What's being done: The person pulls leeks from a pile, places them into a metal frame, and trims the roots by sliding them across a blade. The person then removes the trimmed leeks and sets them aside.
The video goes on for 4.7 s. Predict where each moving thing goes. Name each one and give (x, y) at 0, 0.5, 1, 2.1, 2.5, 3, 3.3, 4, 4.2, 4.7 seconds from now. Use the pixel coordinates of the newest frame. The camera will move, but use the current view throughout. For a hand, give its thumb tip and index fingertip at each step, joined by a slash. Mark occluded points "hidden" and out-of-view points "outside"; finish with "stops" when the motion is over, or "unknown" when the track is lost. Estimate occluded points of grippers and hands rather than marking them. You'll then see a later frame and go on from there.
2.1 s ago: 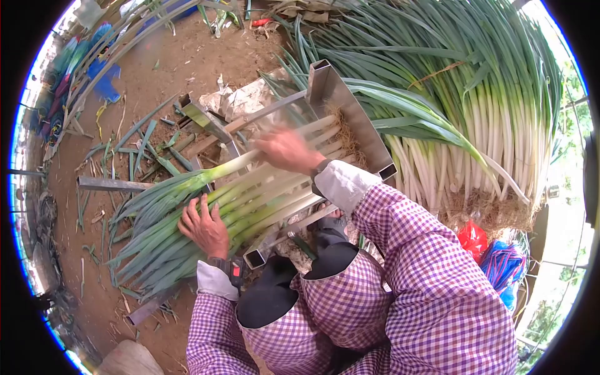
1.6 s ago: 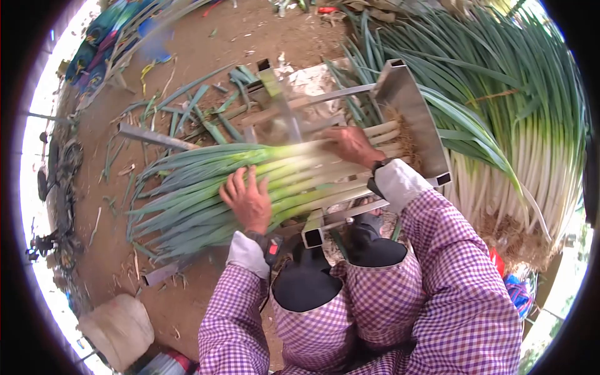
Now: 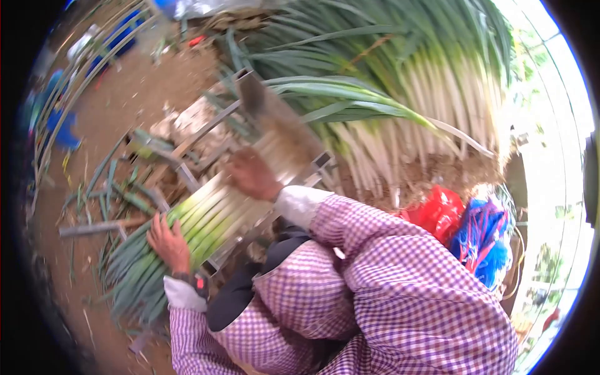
pair of thin curved leeks: (394, 106) (394, 106) (385, 108) (336, 153) (335, 157) (342, 149) (329, 148) hidden hidden hidden
single long leek: hidden hidden hidden hidden hidden hidden hidden (310, 156) (309, 153) (341, 148)
right hand: (229, 183)/(227, 167) (246, 201)/(235, 174) (446, 149)/(454, 130) (380, 205)/(378, 207) (357, 191)/(359, 186) (384, 177)/(389, 161) (379, 183)/(382, 175) (341, 212)/(345, 203) (341, 205)/(348, 197) (396, 195)/(387, 195)

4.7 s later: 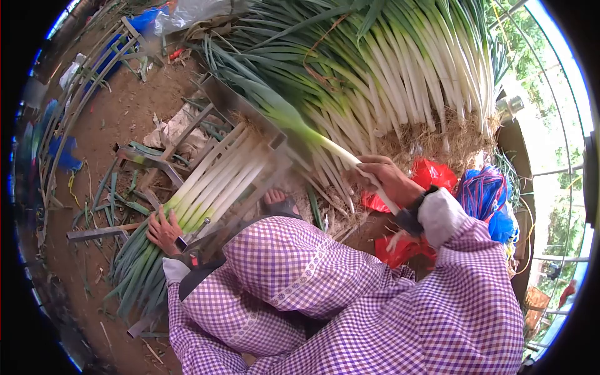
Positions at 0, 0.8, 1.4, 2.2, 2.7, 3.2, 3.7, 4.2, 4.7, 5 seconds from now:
single long leek: (298, 128) (104, 123) (165, 213) (165, 199) (166, 204) (169, 198) stops
right hand: (362, 167)/(353, 168) (170, 160)/(156, 127) (177, 180)/(166, 180) (183, 162)/(181, 164) (189, 170)/(190, 168) (194, 178)/(187, 162) (348, 76)/(341, 66) (392, 90)/(397, 84) (380, 91)/(398, 79) (380, 85)/(394, 80)

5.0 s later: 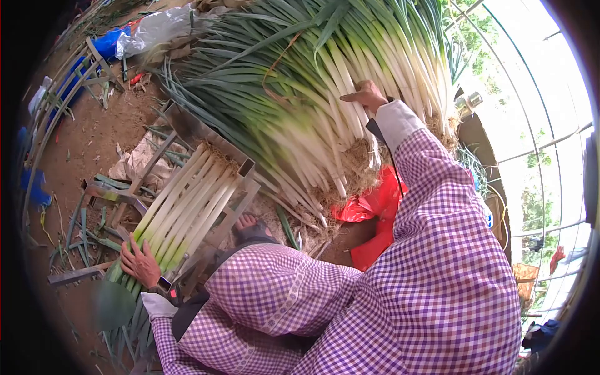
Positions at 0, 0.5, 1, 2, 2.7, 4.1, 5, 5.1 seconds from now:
pair of thick leeks: (334, 64) (326, 53) (323, 42) hidden (121, 242) (136, 221) stops
dried brown leek leaf: (277, 61) (277, 61) (277, 61) (33, 242) (121, 294) (115, 259) (109, 251) hidden
right hand: (341, 100)/(354, 93) (332, 91)/(346, 83) (337, 88)/(345, 85) unknown

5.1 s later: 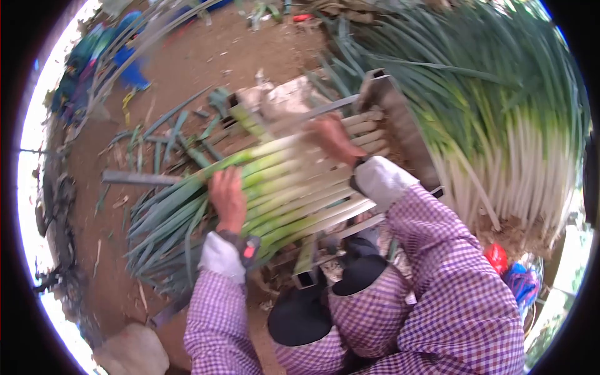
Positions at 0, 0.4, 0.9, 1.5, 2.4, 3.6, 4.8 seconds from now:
left hand: (239, 183)/(239, 170) (215, 197)/(202, 180) (216, 180)/(207, 186) (80, 265)/(77, 270) (231, 173)/(214, 155) (238, 176)/(229, 171) (237, 176)/(229, 168)
right hand: (303, 140)/(305, 132) (306, 141)/(306, 134) (304, 139)/(307, 136) (305, 140)/(307, 134) (307, 140)/(307, 132) (307, 151)/(312, 144) (450, 189)/(454, 181)

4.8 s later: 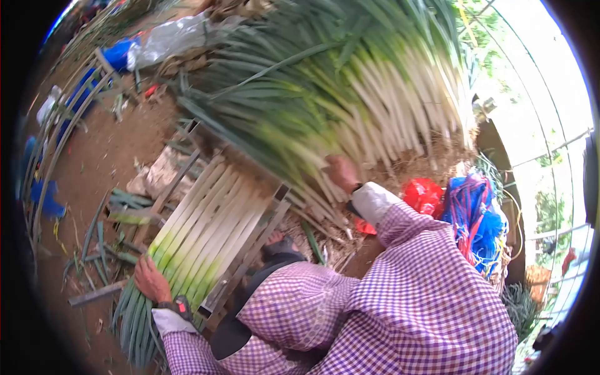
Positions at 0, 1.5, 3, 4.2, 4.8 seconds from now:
leek with long blue-green leaves: (361, 70) (362, 63) (141, 254) stops
right hand: (325, 169)/(326, 160) (366, 90)/(375, 82) (164, 230)/(156, 222) (164, 218)/(160, 212) (166, 219)/(166, 213)

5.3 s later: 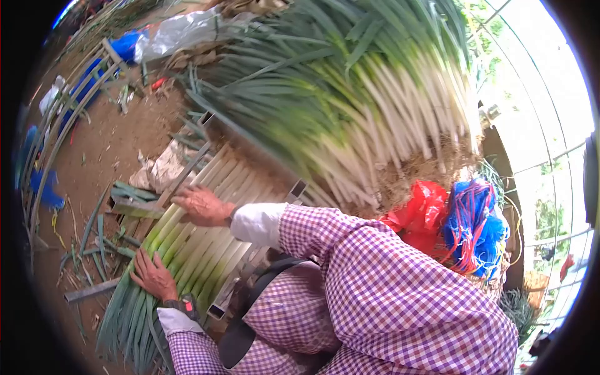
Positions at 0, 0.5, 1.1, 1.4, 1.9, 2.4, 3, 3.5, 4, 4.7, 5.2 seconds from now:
small bunch of leeks: hidden (410, 64) (410, 64) (410, 64) (410, 64) (410, 64) (417, 62) (416, 61) (423, 58) (418, 91) (384, 150)
left hand: (154, 255)/(140, 249) (153, 255)/(139, 251) (455, 204)/(437, 181) (391, 197)/(381, 190) (391, 198)/(381, 191) (396, 202)/(388, 193) (397, 203)/(389, 194) (406, 202)/(398, 193) (406, 202)/(398, 192) (417, 190)/(412, 191) (423, 205)/(420, 203)
right hand: (183, 224)/(173, 202) (353, 196)/(349, 185) (378, 204)/(378, 198) (422, 159)/(420, 149) (447, 121)/(455, 110) (444, 119)/(454, 108) (445, 120)/(453, 107) (447, 117)/(453, 101) (463, 110)/(464, 99) (454, 196)/(450, 179) (429, 263)/(426, 238)

